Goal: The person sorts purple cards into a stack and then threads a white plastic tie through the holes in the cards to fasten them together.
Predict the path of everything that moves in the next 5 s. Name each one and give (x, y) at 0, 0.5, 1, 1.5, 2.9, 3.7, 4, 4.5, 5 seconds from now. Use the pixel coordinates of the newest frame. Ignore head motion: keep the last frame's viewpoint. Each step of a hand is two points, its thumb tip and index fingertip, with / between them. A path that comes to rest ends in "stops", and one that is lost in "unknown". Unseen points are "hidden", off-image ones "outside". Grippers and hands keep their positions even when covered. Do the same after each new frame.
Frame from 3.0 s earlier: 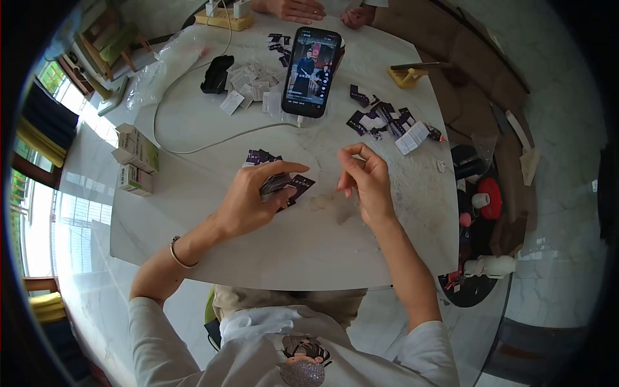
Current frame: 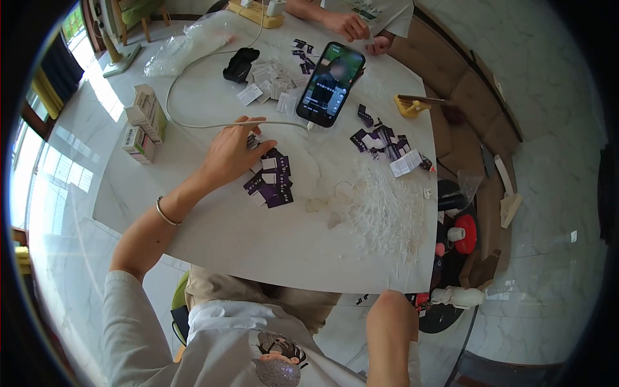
stack of purple cards: (253, 141) (260, 155) (262, 165) (263, 163) hidden hidden hidden hidden (247, 86)
loose bunch of purple cards: (270, 179) (271, 182) (271, 189) (271, 190) (265, 57) (263, 69) stops
purple card: hidden hidden hidden hidden (293, 193) (279, 190) (277, 187) (277, 189) (279, 91)
left hand: (273, 147)/(262, 123) (274, 177)/(268, 140) (274, 189)/(271, 164) (278, 190)/(279, 160) (267, 50)/(249, 50) (281, 200)/(278, 181) (270, 199)/(270, 179) (260, 194)/(267, 177) (265, 111)/(263, 90)
right hand: outside (274, 213)/(302, 176) (269, 207)/(291, 167) (273, 206)/(292, 162) outside outside outside outside (371, 170)/(380, 160)

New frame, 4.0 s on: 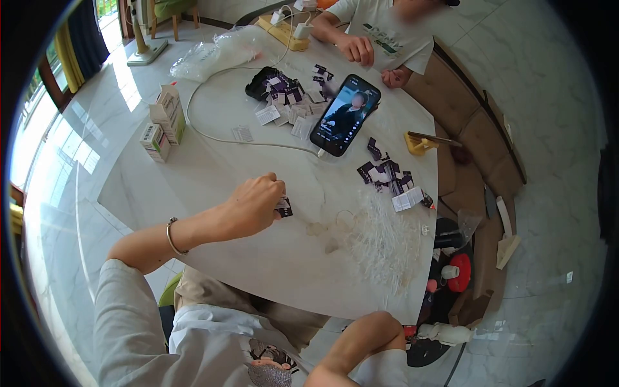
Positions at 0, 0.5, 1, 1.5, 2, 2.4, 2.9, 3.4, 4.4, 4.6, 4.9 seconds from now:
stack of purple cards: hidden hidden (269, 107) (278, 81) (300, 197) (296, 191) (300, 196) (295, 198) (299, 193) stops
purple card: (283, 207) (283, 209) (300, 118) hidden hidden hidden hidden hidden hidden hidden hidden
white plastic tie: hidden hidden hidden hidden (381, 210) (397, 200) (418, 198) (316, 207) (327, 207) (321, 208) (322, 211)
left hand: (274, 217)/(277, 198) (265, 210)/(275, 195) (283, 134)/(283, 113) (285, 88)/(277, 77) (324, 209)/(319, 214) (313, 194)/(317, 197) (308, 197)/(320, 196) (315, 207)/(307, 211) (305, 200)/(319, 191) (308, 203)/(320, 196) (310, 207)/(318, 201)
right hand: outside outside (374, 202)/(383, 194) (382, 206)/(384, 206) (380, 206)/(383, 210) (398, 198)/(399, 199) (419, 195)/(419, 199) (322, 210)/(323, 210) (332, 204)/(328, 207) (325, 206)/(324, 211) (324, 211)/(325, 216)

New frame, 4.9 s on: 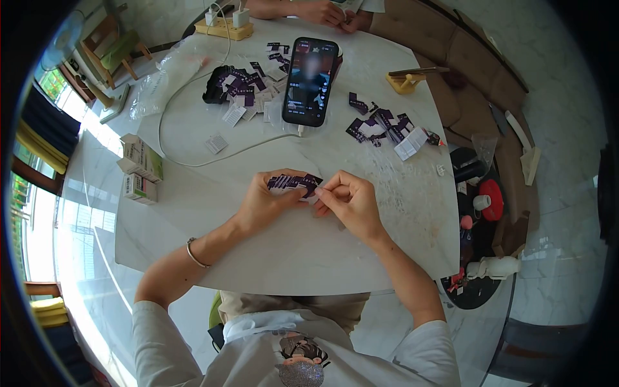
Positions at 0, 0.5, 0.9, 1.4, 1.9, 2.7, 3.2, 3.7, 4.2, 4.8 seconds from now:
stack of purple cards: (287, 182) (291, 196) (281, 196) (268, 182) (287, 195) (280, 176) (285, 183) (291, 198) (282, 192) (262, 177)
purple card: (310, 185) (309, 194) (302, 205) (288, 189) (283, 177) (283, 177) (283, 177) (283, 177) hidden hidden
purple card: hidden hidden hidden hidden hidden hidden (298, 188) (303, 196) (297, 202) (277, 188)
white plastic tie: hidden hidden hidden hidden (318, 197) (358, 176) (318, 190) (318, 195) hidden hidden
left hand: (304, 191)/(310, 181) (305, 203)/(309, 190) (295, 208)/(298, 196) (282, 186)/(274, 181) (306, 197)/(303, 199) (286, 171)/(298, 164) (300, 190)/(306, 179) (305, 202)/(306, 189) (296, 203)/(305, 191) (277, 185)/(274, 174)
right hand: (319, 190)/(322, 195) (317, 188)/(318, 189) (343, 166)/(342, 170) (375, 158)/(382, 164) (327, 194)/(333, 192) (363, 167)/(374, 173) (317, 189)/(324, 193) (317, 191)/(322, 193) (340, 170)/(341, 174) (374, 155)/(378, 156)

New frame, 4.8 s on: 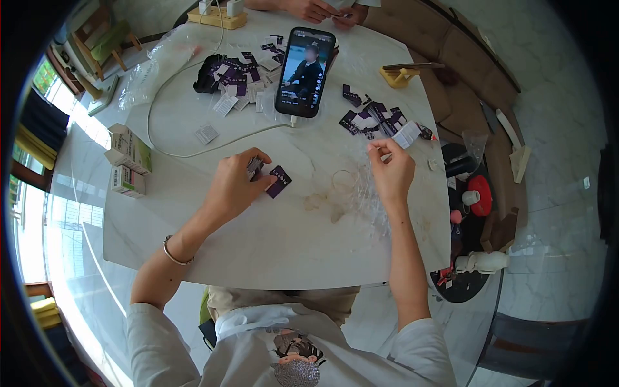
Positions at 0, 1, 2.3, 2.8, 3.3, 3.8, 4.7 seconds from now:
stack of purple cards: (254, 168) (267, 174) (284, 192) (279, 187) (275, 169) (278, 178) (280, 191)
purple card: hidden hidden hidden hidden hidden (297, 180) (297, 196)
white plastic tie: (370, 148) (382, 149) (308, 193) (355, 167) (335, 181) (310, 184) hidden
left hand: (269, 176)/(266, 165) (289, 176)/(286, 177) (303, 198)/(299, 199) (297, 190)/(293, 192) (285, 169)/(295, 158) (294, 186)/(297, 176) (289, 200)/(297, 187)
right hand: (368, 147)/(372, 149) (392, 136)/(391, 140) (316, 191)/(318, 188) (357, 162)/(361, 163) (338, 166)/(341, 170) (311, 183)/(314, 184) (327, 168)/(326, 173)

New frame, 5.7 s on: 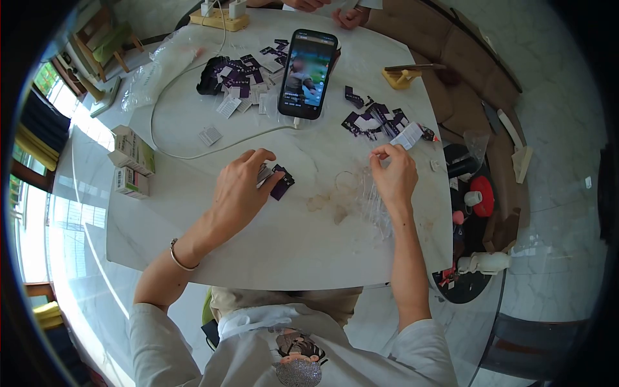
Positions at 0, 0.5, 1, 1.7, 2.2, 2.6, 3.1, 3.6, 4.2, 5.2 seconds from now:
stack of purple cards: (264, 174) (274, 181) (275, 183) (269, 170) (278, 168) (282, 179) (284, 191) (275, 178) (257, 167) (271, 176)
purple card: hidden hidden hidden hidden hidden (304, 181) (301, 188) (297, 186) (284, 186) (284, 186)
white plastic tie: (372, 159) (382, 151) (401, 140) (428, 140) (339, 176) (313, 182) (308, 188) hidden hidden hidden
left hand: (278, 174)/(271, 159) (285, 180)/(282, 171) (286, 182)/(284, 174) (286, 172)/(288, 168) (288, 173)/(295, 161) (295, 186)/(298, 174) (297, 194)/(300, 182) (288, 190)/(292, 177) (273, 170)/(268, 153) (294, 174)/(299, 173)
right hand: (374, 157)/(377, 155) (388, 144)/(390, 140) (411, 135)/(413, 138) (431, 142)/(432, 135) (350, 162)/(350, 161) (314, 182)/(320, 184) (310, 187)/(306, 181) (368, 145)/(360, 152) (357, 161)/(363, 161) (332, 174)/(338, 175)

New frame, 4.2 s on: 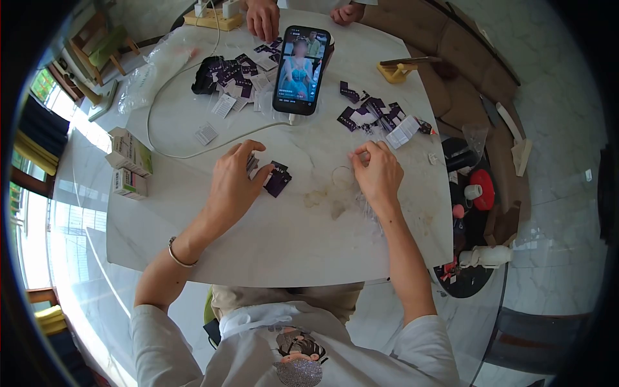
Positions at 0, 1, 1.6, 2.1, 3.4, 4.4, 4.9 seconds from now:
stack of purple cards: (252, 164) (266, 173) (258, 169) (261, 171) (278, 173) (284, 187) (279, 182)
purple card: hidden hidden hidden hidden (302, 177) (303, 186) (298, 192)
white plastic tie: hidden (324, 171) (338, 169) (316, 178) (308, 182) (309, 184) hidden
left hand: (268, 167)/(263, 150) (289, 170)/(294, 169) (282, 162)/(282, 169) (285, 164)/(286, 171) (294, 183)/(297, 171) (292, 195)/(295, 178) (289, 196)/(296, 171)
right hand: (354, 156)/(359, 156) (327, 169)/(334, 170) (336, 167)/(344, 165) (322, 177)/(321, 176) (307, 182)/(311, 188) (311, 179)/(307, 187) (339, 153)/(336, 160)

